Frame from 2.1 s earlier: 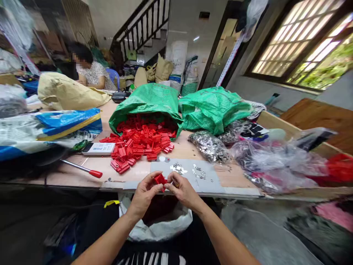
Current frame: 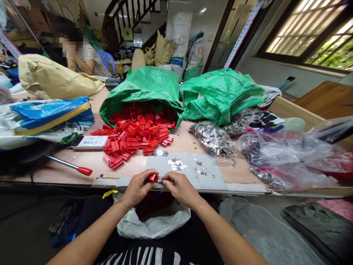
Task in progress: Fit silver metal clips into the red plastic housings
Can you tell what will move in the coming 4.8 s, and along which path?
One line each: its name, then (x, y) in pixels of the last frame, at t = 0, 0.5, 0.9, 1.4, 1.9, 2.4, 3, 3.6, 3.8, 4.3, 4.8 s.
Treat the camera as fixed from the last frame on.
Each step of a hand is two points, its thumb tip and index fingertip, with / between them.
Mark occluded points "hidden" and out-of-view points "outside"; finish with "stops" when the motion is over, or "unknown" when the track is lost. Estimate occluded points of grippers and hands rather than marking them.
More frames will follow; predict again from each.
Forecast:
red plastic housing: (154, 178) (153, 179) (153, 177) (151, 179) (145, 187) (147, 189) (150, 193) (151, 198) (152, 201) hidden hidden
small yellow-handled screwdriver: (163, 180) (161, 182) (166, 181) (172, 180) (161, 191) (158, 192) (161, 192) (163, 198) (160, 198) (160, 201) (161, 205)
left hand: (156, 183)/(158, 174) (154, 184)/(158, 175) (155, 182)/(160, 174) (155, 184)/(157, 175) (151, 190)/(150, 181) (145, 184)/(147, 184) (148, 186)/(151, 187) (150, 191)/(151, 192) (150, 196)/(149, 198) (149, 201)/(148, 195) (146, 201)/(146, 197)
right hand: (165, 182)/(162, 183) (163, 183)/(160, 185) (161, 182)/(156, 181) (176, 183)/(172, 181) (164, 192)/(159, 180) (157, 197)/(152, 181) (158, 193)/(153, 190) (155, 201)/(154, 196) (156, 202)/(153, 197) (148, 166)/(147, 155) (149, 160)/(149, 156)

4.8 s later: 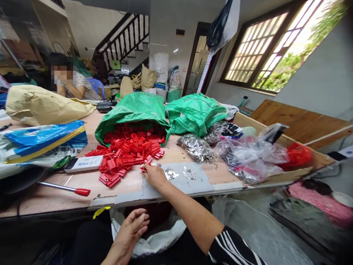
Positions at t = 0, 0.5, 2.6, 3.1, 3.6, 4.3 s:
red plastic housing: (145, 168) (150, 219) (151, 197) (149, 195) (143, 188) (145, 194)
small yellow-handled screwdriver: (160, 211) (161, 213) hidden hidden hidden (158, 189)
left hand: (145, 212)/(145, 210) (149, 217)/(147, 205) (156, 204)/(152, 193) (155, 199)/(151, 188) (148, 192)/(144, 184) (148, 197)/(147, 186)
right hand: (144, 173)/(144, 169) (157, 229)/(149, 217) unknown

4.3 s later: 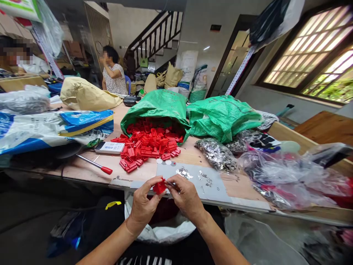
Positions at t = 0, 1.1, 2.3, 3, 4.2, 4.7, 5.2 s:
red plastic housing: (159, 187) (160, 188) (164, 203) (164, 203) (157, 191) (158, 190) (160, 188)
small yellow-handled screwdriver: (172, 185) (175, 185) (177, 198) (179, 201) (185, 170) (173, 185) (176, 185)
left hand: (162, 190)/(162, 180) (163, 192)/(163, 180) (166, 208)/(167, 197) (167, 206)/(166, 198) (159, 194)/(157, 184) (161, 196)/(161, 182) (162, 193)/(159, 176)
right hand: (168, 184)/(165, 186) (169, 185)/(166, 185) (171, 203)/(171, 197) (173, 205)/(172, 198) (179, 173)/(178, 173) (165, 188)/(165, 186) (170, 185)/(169, 189)

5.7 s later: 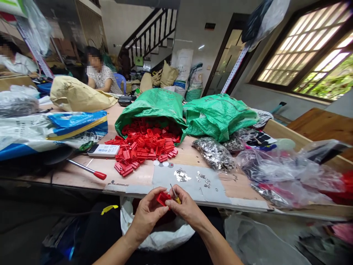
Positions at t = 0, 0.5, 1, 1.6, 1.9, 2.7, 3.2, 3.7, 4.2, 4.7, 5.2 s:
red plastic housing: (164, 198) (161, 187) (162, 189) (163, 190) (162, 191) (164, 191) (159, 193) (161, 198) (162, 211) hidden hidden
small yellow-handled screwdriver: (175, 196) (176, 189) (172, 194) (171, 196) (172, 195) (173, 197) (173, 198) (171, 197) (174, 200) (163, 170) hidden
left hand: (168, 207)/(167, 190) (164, 193)/(165, 182) (164, 195)/(169, 184) (164, 195)/(168, 188) (164, 196)/(168, 189) (164, 196)/(170, 188) (165, 196)/(162, 190) (158, 191)/(163, 192) (161, 204)/(159, 208) (153, 213)/(153, 211) (151, 212)/(151, 210)
right hand: (166, 200)/(172, 199) (174, 191)/(170, 188) (174, 197)/(169, 195) (173, 198)/(168, 197) (172, 197)/(168, 197) (170, 198)/(166, 197) (175, 202)/(171, 196) (169, 202)/(163, 192) (174, 196)/(167, 195) (159, 173)/(157, 170) (147, 159)/(146, 156)

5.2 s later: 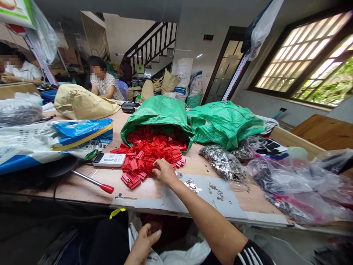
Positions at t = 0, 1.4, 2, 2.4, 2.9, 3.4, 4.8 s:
red plastic housing: (155, 166) (169, 233) (169, 232) (169, 233) (170, 232) (167, 225) (172, 216)
left hand: (162, 230)/(160, 227) (169, 231)/(168, 219) (169, 230)/(166, 218) (169, 231)/(166, 219) (169, 230)/(167, 218) (167, 224)/(165, 212) (172, 218)/(169, 203)
right hand: (155, 170)/(154, 166) (215, 195)/(212, 194) (199, 189)/(198, 189) (196, 188)/(194, 186) (192, 187)/(192, 185) (198, 188)/(195, 186) (204, 188)/(200, 185)

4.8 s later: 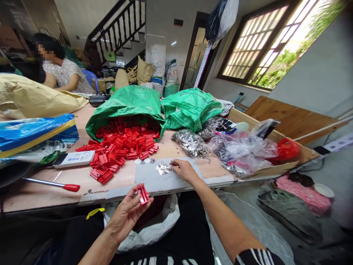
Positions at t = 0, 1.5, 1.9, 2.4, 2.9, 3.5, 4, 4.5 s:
red plastic housing: (143, 194) (142, 189) (141, 190) (144, 194) (148, 205) (150, 211) (136, 190) (144, 196)
small yellow-handled screwdriver: hidden (155, 187) (155, 187) (158, 184) (159, 195) (162, 201) (187, 173) (175, 168)
left hand: (142, 196)/(141, 185) (145, 193)/(143, 183) (144, 193)/(142, 184) (145, 198)/(145, 188) (151, 210)/(151, 199) (153, 216)/(151, 204) (140, 194)/(135, 187) (145, 200)/(143, 191)
right hand: (174, 166)/(171, 165) (151, 188)/(151, 189) (150, 188)/(146, 189) (149, 191)/(153, 188) (153, 205)/(155, 197) (157, 215)/(156, 202) (182, 174)/(181, 173) (175, 169)/(173, 169)

